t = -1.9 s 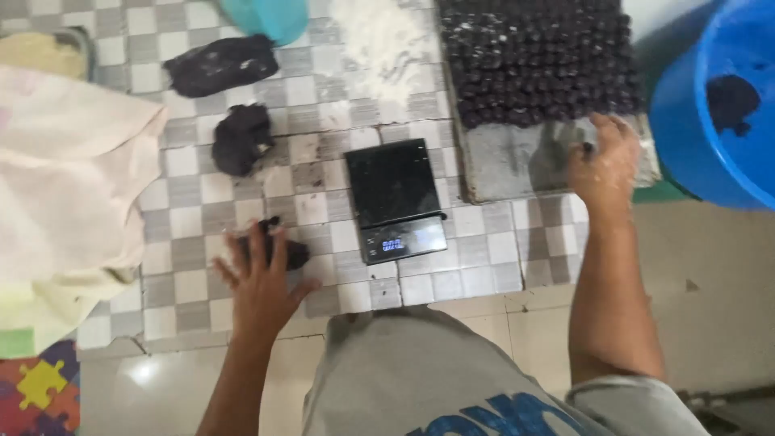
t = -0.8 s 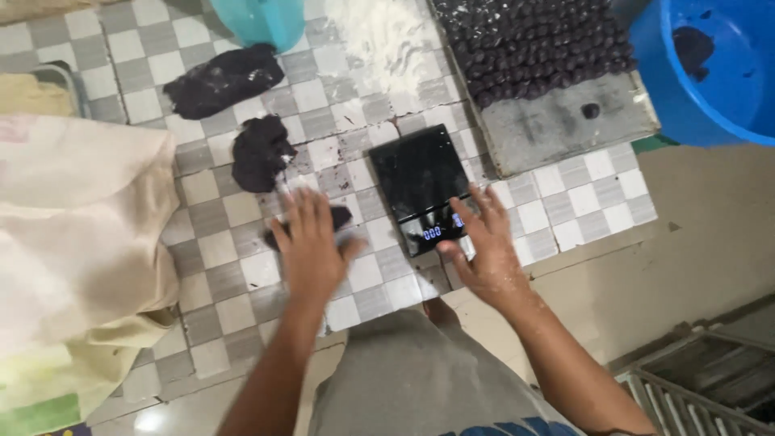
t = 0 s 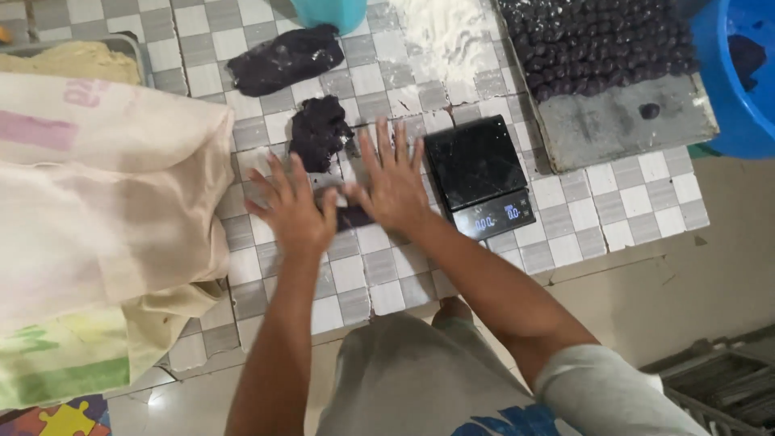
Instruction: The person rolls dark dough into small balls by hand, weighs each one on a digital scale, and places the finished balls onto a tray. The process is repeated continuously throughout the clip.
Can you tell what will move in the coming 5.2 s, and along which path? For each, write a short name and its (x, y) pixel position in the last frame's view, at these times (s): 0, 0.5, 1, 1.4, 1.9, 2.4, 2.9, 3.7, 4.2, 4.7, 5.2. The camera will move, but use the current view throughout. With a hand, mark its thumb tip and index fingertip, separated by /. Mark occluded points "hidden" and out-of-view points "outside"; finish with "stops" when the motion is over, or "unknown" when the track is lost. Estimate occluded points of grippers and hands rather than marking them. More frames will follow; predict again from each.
dark dough log: (344, 218) (362, 244) (367, 238) (370, 247) (375, 255) (390, 263) (383, 264) (394, 259) (427, 249) (421, 250) (421, 250)
small dark dough ball: hidden hidden hidden hidden hidden (462, 233) (423, 246) (520, 166) (504, 177) (504, 177) (461, 217)
small dark dough ball: hidden hidden hidden hidden hidden hidden hidden hidden (605, 209) (580, 129) (630, 137)
left hand: (333, 188)/(293, 154) (391, 243)/(363, 199) (389, 266)/(351, 223) (377, 271)/(345, 226) (421, 242)/(425, 222) (436, 255)/(428, 247) (426, 260)/(399, 241) (447, 253)/(435, 233) (481, 235)/(478, 228) (426, 228)/(427, 225) (428, 246)/(411, 226)
right hand: (342, 184)/(359, 133) (365, 246)/(357, 200) (367, 273)/(354, 218) (375, 265)/(367, 219) (450, 251)/(444, 208) (453, 240)/(449, 234) (427, 256)/(413, 228) (529, 174)/(524, 144) (484, 244)/(472, 225) (522, 151)/(517, 117) (452, 231)/(439, 210)

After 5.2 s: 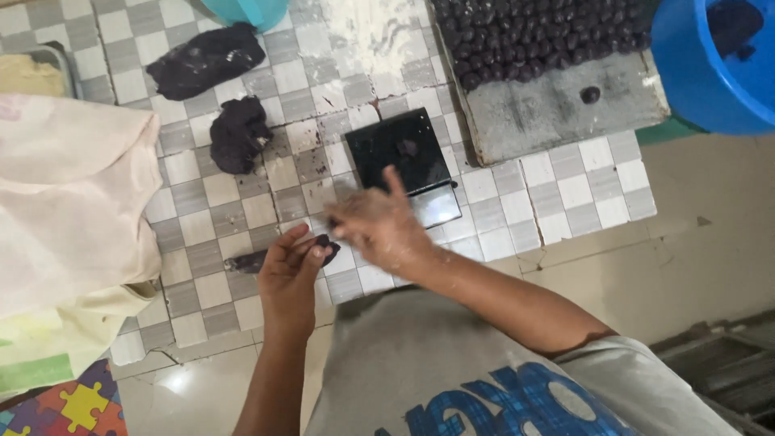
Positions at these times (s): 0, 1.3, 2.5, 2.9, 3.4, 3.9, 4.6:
dark dough log: (279, 258) (279, 258) (279, 258) (279, 258) (279, 258) (276, 259) (262, 270)
small dark dough ball: (335, 223) hidden (539, 94) stops
small dark dough ball: (408, 148) (408, 148) (389, 157) (417, 162) (455, 169) (524, 90) (524, 90)
left hand: (319, 250)/(307, 230) (326, 278)/(297, 209) (297, 230)/(336, 190) (304, 213)/(339, 157) (356, 216)/(386, 163) (328, 259)/(317, 252) (317, 277)/(309, 263)
right hand: (329, 237)/(320, 216) (317, 339)/(288, 267) (383, 180)/(389, 134) (323, 326)/(362, 212) (513, 138)/(457, 132) (317, 268)/(313, 225) (345, 192)/(344, 161)

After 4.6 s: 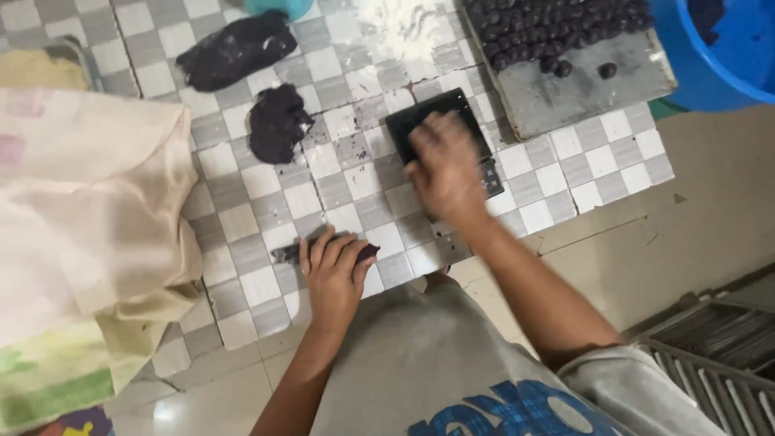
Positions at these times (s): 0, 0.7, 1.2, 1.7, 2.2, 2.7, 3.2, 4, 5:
small dark dough ball: (424, 136) (452, 121) (440, 127) (489, 125) (444, 131) hidden hidden (443, 134) (443, 134)
small dark dough ball: hidden (420, 202) hidden hidden hidden hidden (482, 210) (462, 149) (489, 162)
left hand: (375, 257)/(366, 243) (377, 245)/(362, 235) (402, 230)/(393, 218) (424, 219)/(435, 226) (374, 228)/(374, 216) (425, 225)/(420, 224) (418, 232)/(416, 232) (391, 239)/(397, 234) (369, 231)/(376, 228)
right hand: (409, 164)/(412, 130) (408, 210)/(399, 197) (432, 137)/(435, 122) (415, 257)/(402, 208) (432, 149)/(435, 98) (439, 232)/(427, 213) (460, 223)/(449, 217) (451, 155)/(456, 148) (477, 174)/(468, 156)

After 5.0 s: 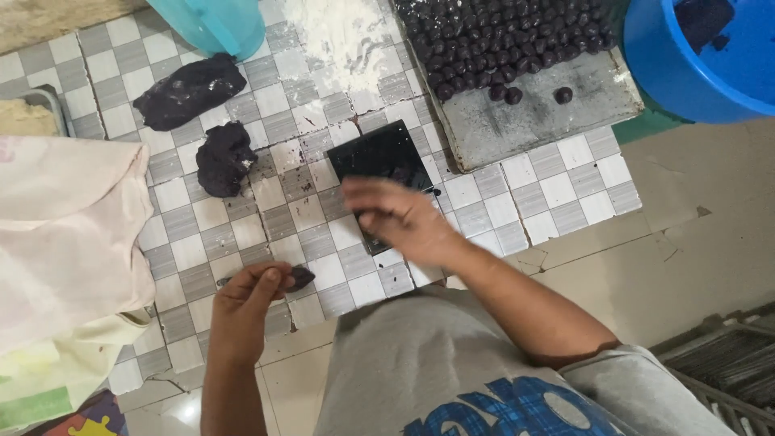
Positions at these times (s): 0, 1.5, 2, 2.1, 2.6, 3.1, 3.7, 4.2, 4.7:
dark dough log: (266, 280) (266, 280) (266, 280) (266, 280) (266, 280) (266, 280) (266, 280) (261, 254) (276, 276)
small dark dough ball: (376, 167) (376, 167) (376, 167) (376, 167) (376, 167) (345, 229) (384, 257) (488, 109) (488, 109)
small dark dough ball: (369, 212) (435, 195) (441, 178) (442, 175) (448, 159) (485, 94) stops
left hand: (276, 271)/(287, 267) (283, 236)/(274, 207) (330, 220)/(391, 185) (317, 222)/(382, 180) (260, 235)/(307, 154) (224, 262)/(269, 214) (293, 255)/(343, 177) (317, 227)/(273, 184) (336, 270)/(301, 237)
right hand: (365, 221)/(347, 206) (433, 208)/(419, 166) (299, 334)/(311, 294) (382, 316)/(396, 200) (502, 117)/(457, 121) (337, 237)/(332, 215) (404, 231)/(376, 175) (508, 115)/(523, 73) (381, 233)/(382, 180)

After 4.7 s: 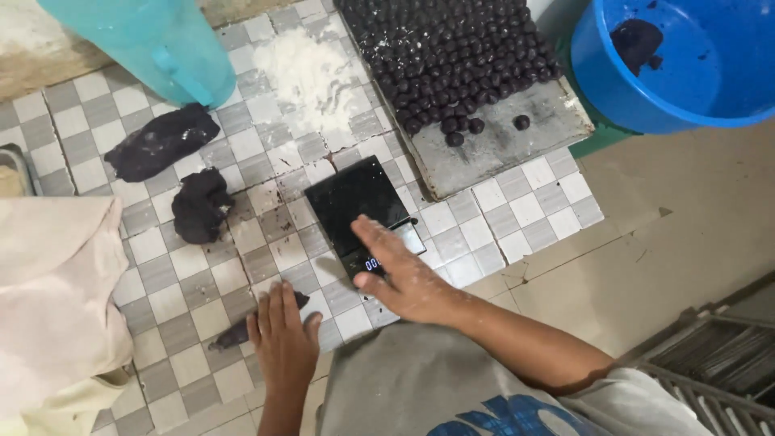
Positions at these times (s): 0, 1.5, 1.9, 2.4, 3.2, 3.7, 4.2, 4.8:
dark dough log: (258, 322) (247, 326) (239, 328) (232, 335) (232, 335) (232, 335) (232, 335) (236, 328)
small dark dough ball: hidden hidden (287, 299) (253, 327) (261, 334) (267, 338) (242, 327) (390, 196)
left hand: (319, 310)/(281, 280) (280, 313)/(274, 303) (283, 313)/(269, 312) (231, 339)/(222, 306) (223, 340)/(277, 271) (235, 363)/(245, 316) outside/(166, 435) (277, 333)/(264, 313)
right hand: (359, 276)/(357, 222) (276, 332)/(267, 292) (282, 305)/(273, 295) (255, 346)/(236, 315) (297, 411)/(228, 356) (282, 364)/(249, 340) (231, 346)/(223, 339) (397, 183)/(378, 199)

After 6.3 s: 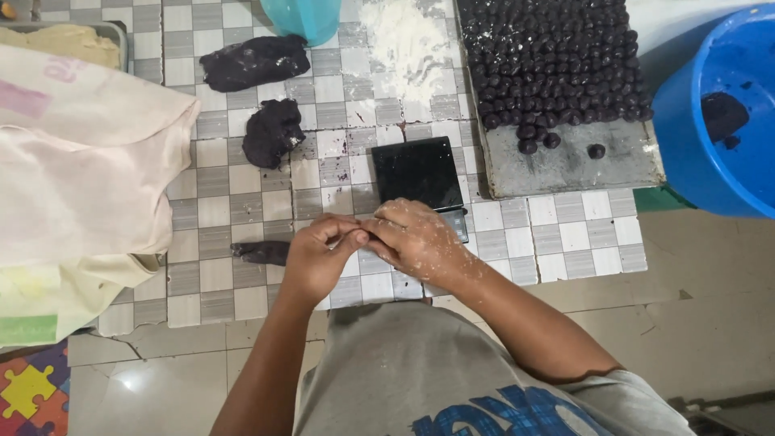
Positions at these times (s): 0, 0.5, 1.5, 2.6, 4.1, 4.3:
dark dough log: (276, 253) (280, 242) (298, 248) (287, 247) (367, 247) (367, 247)
small dark dough ball: (366, 233) (426, 181) (421, 181) (428, 187) (514, 185) (532, 187)
left hand: (366, 232)/(365, 230) (320, 243)/(304, 222) (346, 228)/(330, 197) (321, 251)/(305, 232) (464, 212)/(497, 190) (471, 239)/(484, 205)
right hand: (368, 240)/(367, 226) (444, 173)/(445, 152) (411, 197)/(415, 169) (434, 194)/(435, 170) (568, 163)/(503, 153) (544, 166)/(518, 161)

